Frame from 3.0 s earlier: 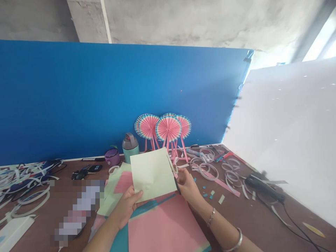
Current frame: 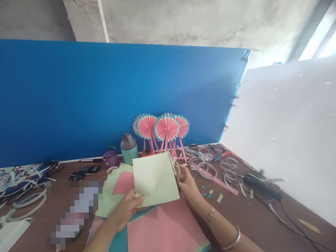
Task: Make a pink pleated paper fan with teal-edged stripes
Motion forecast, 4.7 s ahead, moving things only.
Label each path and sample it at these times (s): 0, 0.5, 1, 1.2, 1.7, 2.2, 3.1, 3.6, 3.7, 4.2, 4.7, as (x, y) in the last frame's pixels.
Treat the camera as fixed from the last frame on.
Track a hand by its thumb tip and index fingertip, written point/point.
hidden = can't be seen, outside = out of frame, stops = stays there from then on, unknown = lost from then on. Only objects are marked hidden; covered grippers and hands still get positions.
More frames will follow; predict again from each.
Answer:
pale green paper sheet: (155, 179) (156, 180) (157, 180) (148, 173) (129, 173) (128, 180) stops
black-handled scissors: (176, 173) (177, 176) (178, 178) (178, 179) (188, 171) (195, 173) stops
pink sheet with teal edges: (164, 228) (164, 228) (164, 228) (164, 228) (164, 228) (164, 228) (169, 232) (166, 234) stops
thin pale green paper strip: hidden hidden hidden hidden (191, 184) (191, 184) (191, 184) (182, 180) (182, 179) (176, 176) (180, 179)
left hand: (146, 194)/(149, 185) (147, 195)/(150, 184) (146, 193)/(148, 183) (138, 187)/(139, 177) (113, 189)/(110, 177) (112, 184)/(107, 174) (165, 243)/(170, 242) unknown

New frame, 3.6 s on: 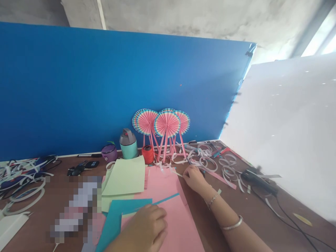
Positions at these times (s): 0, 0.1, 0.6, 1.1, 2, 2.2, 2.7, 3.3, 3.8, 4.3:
thin pale green paper strip: (181, 176) (181, 175) (176, 172) (179, 175) (162, 190) (160, 194) (158, 195) (160, 195) (148, 207) (147, 208)
right hand: (187, 175)/(185, 178) (187, 174)/(185, 179) (181, 174)/(180, 177) (186, 174)/(185, 177) (173, 190)/(172, 193) (171, 193)/(170, 195) (164, 192)/(169, 196) (172, 183)/(175, 188) (165, 198)/(168, 202) (162, 198)/(171, 202)

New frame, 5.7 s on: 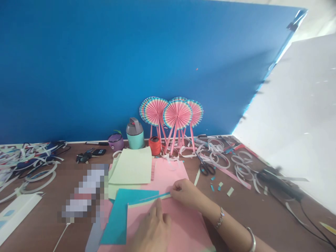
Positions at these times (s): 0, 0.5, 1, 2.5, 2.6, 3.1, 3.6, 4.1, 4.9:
left hand: (156, 227)/(162, 223) (157, 226)/(164, 221) (157, 226)/(165, 220) (157, 229)/(165, 223) (157, 228)/(165, 222) (157, 225)/(164, 220) (156, 222)/(164, 219) (156, 222)/(163, 220) (159, 215)/(166, 215)
right hand: (174, 194)/(178, 197) (175, 194)/(177, 198) (178, 192)/(179, 194) (180, 193)/(182, 195) (180, 193)/(183, 194) (186, 190)/(193, 192) (186, 187)/(195, 195) (189, 189)/(191, 195) (187, 170)/(180, 167)

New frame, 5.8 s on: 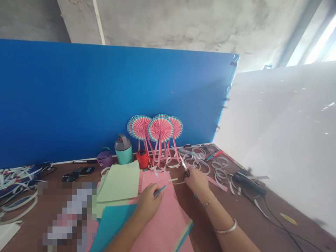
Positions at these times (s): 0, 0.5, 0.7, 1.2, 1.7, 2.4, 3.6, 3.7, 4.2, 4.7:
black-handled scissors: (186, 170) (173, 178) (170, 180) (166, 184) (166, 184) (172, 175) (174, 180) stops
pink sheet with teal edges: (160, 224) (155, 218) (154, 218) (155, 219) (155, 219) (154, 219) (138, 210) stops
left hand: (161, 193)/(161, 197) (156, 180)/(155, 186) (155, 180)/(154, 186) (154, 182)/(156, 185) (155, 182)/(156, 184) (155, 181)/(156, 184) (138, 171)/(139, 172) stops
right hand: (190, 177)/(188, 174) (175, 181)/(168, 172) (173, 187)/(166, 179) (169, 190)/(165, 189) (169, 190)/(164, 190) (177, 181)/(174, 175) (178, 189)/(172, 184) stops

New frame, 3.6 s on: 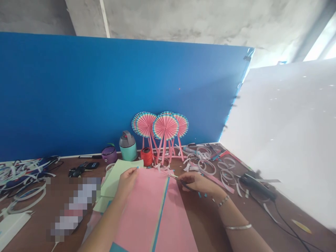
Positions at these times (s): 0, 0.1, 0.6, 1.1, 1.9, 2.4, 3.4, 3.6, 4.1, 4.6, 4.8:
black-handled scissors: (178, 179) (179, 179) (178, 181) (178, 181) (178, 179) (182, 176) (179, 170) (179, 170) (179, 170) (183, 174) (184, 176)
pink sheet with teal edges: (143, 208) (143, 208) (143, 209) (143, 209) (144, 207) (146, 202) (150, 178) (154, 168) (160, 161) (155, 166) (147, 162)
left hand: (142, 169)/(143, 170) (142, 169)/(143, 169) (142, 169)/(143, 170) (143, 169)/(143, 170) (143, 169)/(143, 170) (140, 168)/(140, 167) (133, 163)/(137, 161) (145, 169)/(147, 167) (155, 185)/(151, 188) (146, 169)/(149, 167) (139, 165)/(141, 165)
right hand: (182, 189)/(176, 183) (183, 188)/(176, 182) (182, 189)/(175, 184) (182, 190)/(175, 184) (181, 187)/(177, 182) (188, 181)/(184, 175) (173, 186)/(177, 190) (174, 178)/(174, 181) (177, 171)/(178, 175) (178, 170)/(178, 179) (188, 178)/(186, 178)

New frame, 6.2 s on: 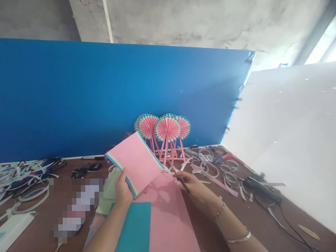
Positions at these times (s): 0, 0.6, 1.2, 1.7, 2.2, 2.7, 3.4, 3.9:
black-handled scissors: (178, 179) (174, 182) (174, 181) (174, 181) (174, 181) (174, 181) (177, 181) (185, 200)
pink sheet with teal edges: (135, 162) (138, 163) (138, 163) (138, 163) (139, 162) (138, 162) (138, 165) (145, 169)
left hand: (126, 169)/(128, 165) (128, 169)/(129, 165) (129, 168)/(130, 165) (129, 169)/(130, 165) (130, 169)/(131, 165) (130, 169)/(130, 164) (129, 169)/(131, 166) (135, 168)/(137, 167)

